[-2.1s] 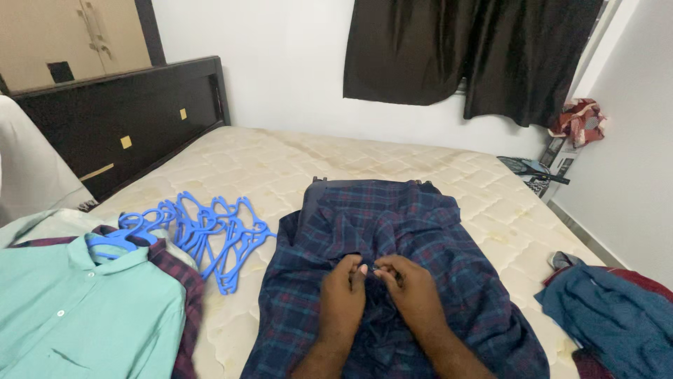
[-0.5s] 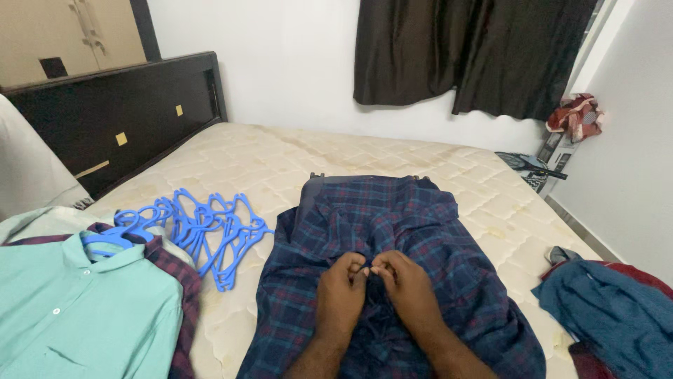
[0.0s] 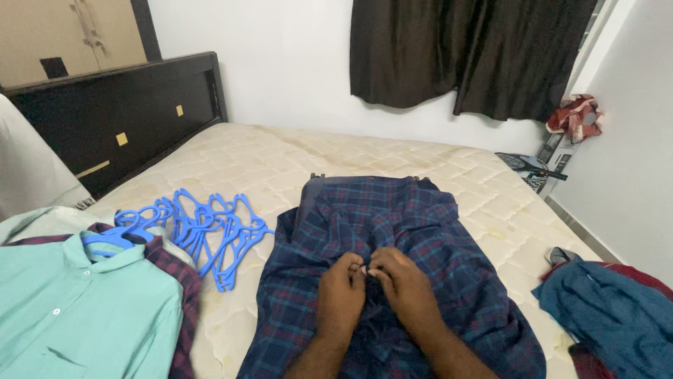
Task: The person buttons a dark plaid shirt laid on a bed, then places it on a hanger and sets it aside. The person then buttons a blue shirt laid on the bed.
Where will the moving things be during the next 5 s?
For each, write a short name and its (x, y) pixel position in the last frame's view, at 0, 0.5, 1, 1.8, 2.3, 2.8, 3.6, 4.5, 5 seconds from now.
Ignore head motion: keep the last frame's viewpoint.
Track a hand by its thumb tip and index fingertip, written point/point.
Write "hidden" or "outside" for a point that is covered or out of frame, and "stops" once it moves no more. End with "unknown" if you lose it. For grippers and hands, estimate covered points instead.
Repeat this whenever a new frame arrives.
left hand: (363, 268)/(360, 264) (363, 264)/(361, 262) (362, 271)/(362, 264) (368, 272)/(370, 265) (366, 273)/(367, 264) (366, 273)/(365, 270) (365, 271)/(368, 262) (364, 262)/(360, 267) (337, 262)/(334, 264)
right hand: (373, 271)/(374, 263) (371, 272)/(376, 267) (372, 271)/(377, 268) (372, 275)/(366, 237) (374, 270)/(376, 260) (376, 272)/(382, 271) (378, 270)/(382, 266) (367, 278)/(370, 269) (372, 269)/(378, 262)

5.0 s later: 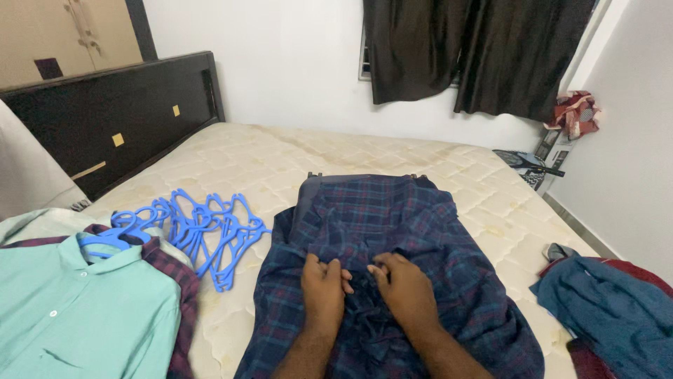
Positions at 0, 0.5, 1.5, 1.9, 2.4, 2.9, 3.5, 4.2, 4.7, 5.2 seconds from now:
dark plaid shirt: (376, 263) (381, 268) (395, 272) (392, 275) (390, 274) (384, 274) (388, 266) (389, 259) (386, 265) (381, 252)
blue plastic hanger: hidden hidden hidden hidden hidden hidden outside (365, 365) (371, 362) (373, 359)
left hand: (337, 260)/(333, 262) (368, 265)/(349, 243) (391, 307)/(374, 269) (360, 244)/(347, 231) (386, 282)/(371, 247) (356, 283)/(350, 273) (388, 286)/(383, 250) (376, 298)/(383, 270) (321, 360)/(306, 346) (364, 349)/(360, 351)
right hand: (371, 267)/(377, 260) (403, 258)/(405, 252) (389, 291)/(388, 267) (382, 332)/(403, 287) (377, 305)/(383, 304) (357, 326)/(383, 296) (387, 252)/(397, 261) (382, 289)/(393, 258) (395, 277)/(396, 257) (407, 298)/(400, 272)

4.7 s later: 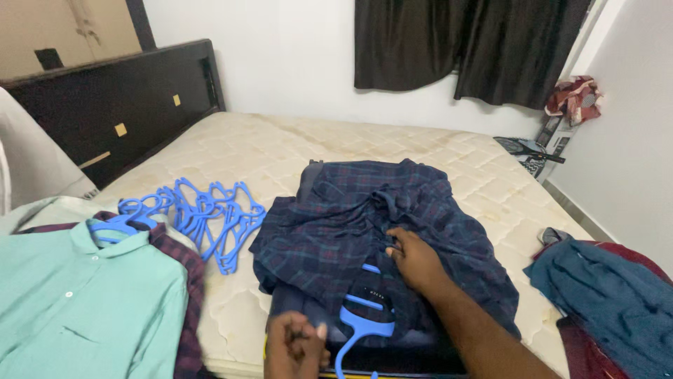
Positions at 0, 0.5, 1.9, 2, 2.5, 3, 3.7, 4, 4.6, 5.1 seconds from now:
dark plaid shirt: (381, 240) (375, 228) (323, 240) (322, 239) hidden hidden outside outside outside outside
blue plastic hanger: (366, 324) (368, 321) outside outside hidden hidden outside outside hidden outside
left hand: (320, 323)/(307, 311) (360, 315)/(357, 319) (175, 84)/(187, 84) (135, 81)/(170, 87) unknown
right hand: (388, 251)/(389, 233) (399, 269)/(393, 246) (535, 11)/(534, 19) (524, 20)/(529, 34) outside unknown

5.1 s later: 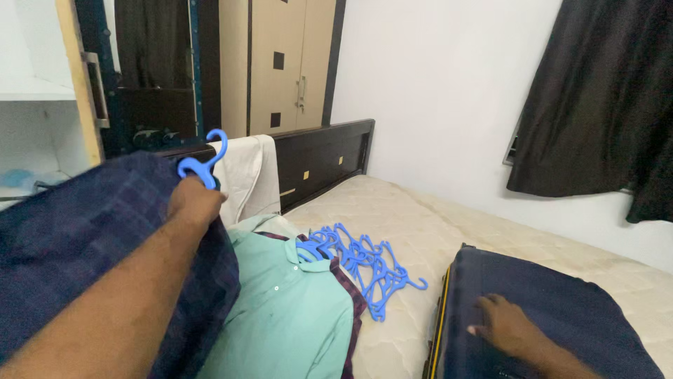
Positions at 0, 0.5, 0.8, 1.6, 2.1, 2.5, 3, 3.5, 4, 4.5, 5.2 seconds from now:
dark plaid shirt: (100, 253) (221, 271) (246, 273) (315, 302) (315, 302) (315, 302) (315, 302) (315, 302) hidden hidden hidden
blue plastic hanger: (198, 171) (252, 195) (306, 214) (307, 241) (307, 241) (307, 241) hidden hidden hidden hidden hidden
left hand: (224, 196)/(209, 187) (283, 210)/(268, 208) (341, 234)/(317, 220) (431, 270)/(418, 248) (596, 357)/(578, 314) outside/(616, 359) outside/(620, 360) outside/(619, 361) outside/(621, 361) stops
right hand: (470, 329)/(476, 302) (507, 359)/(529, 330) (511, 367)/(534, 336) (507, 355)/(529, 326) outside/(582, 362) outside outside outside outside outside outside

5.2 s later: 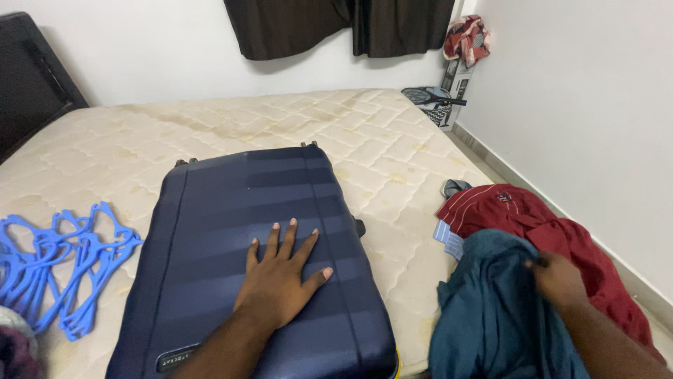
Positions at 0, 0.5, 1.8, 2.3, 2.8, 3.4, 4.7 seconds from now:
teal blue shirt: (500, 311) (499, 288) (484, 249) (532, 255) (578, 287) (427, 110) (247, 251)
left hand: (329, 270)/(313, 233) (328, 263)/(319, 213) (467, 118)/(463, 108) (457, 178)/(444, 157) (447, 212)/(417, 198) outside unknown
right hand: (525, 262)/(535, 262) (504, 197)/(488, 194) (540, 192)/(519, 190) (622, 224)/(634, 197) outside outside (325, 235)/(331, 209)

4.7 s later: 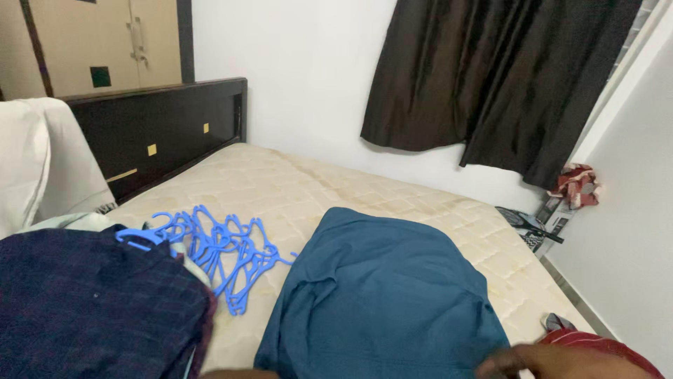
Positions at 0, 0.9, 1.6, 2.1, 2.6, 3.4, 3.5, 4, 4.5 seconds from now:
teal blue shirt: (384, 300) (386, 309) (386, 309) (386, 309) (386, 309) (386, 309) (386, 309) (383, 313) (390, 316)
blue plastic hanger: hidden (248, 255) (253, 248) (282, 217) (411, 333) (414, 365) stops
right hand: (484, 312)/(481, 293) (418, 347)/(434, 306) (415, 348)/(432, 308) (406, 343)/(424, 302) (463, 339)/(457, 324) outside outside outside outside

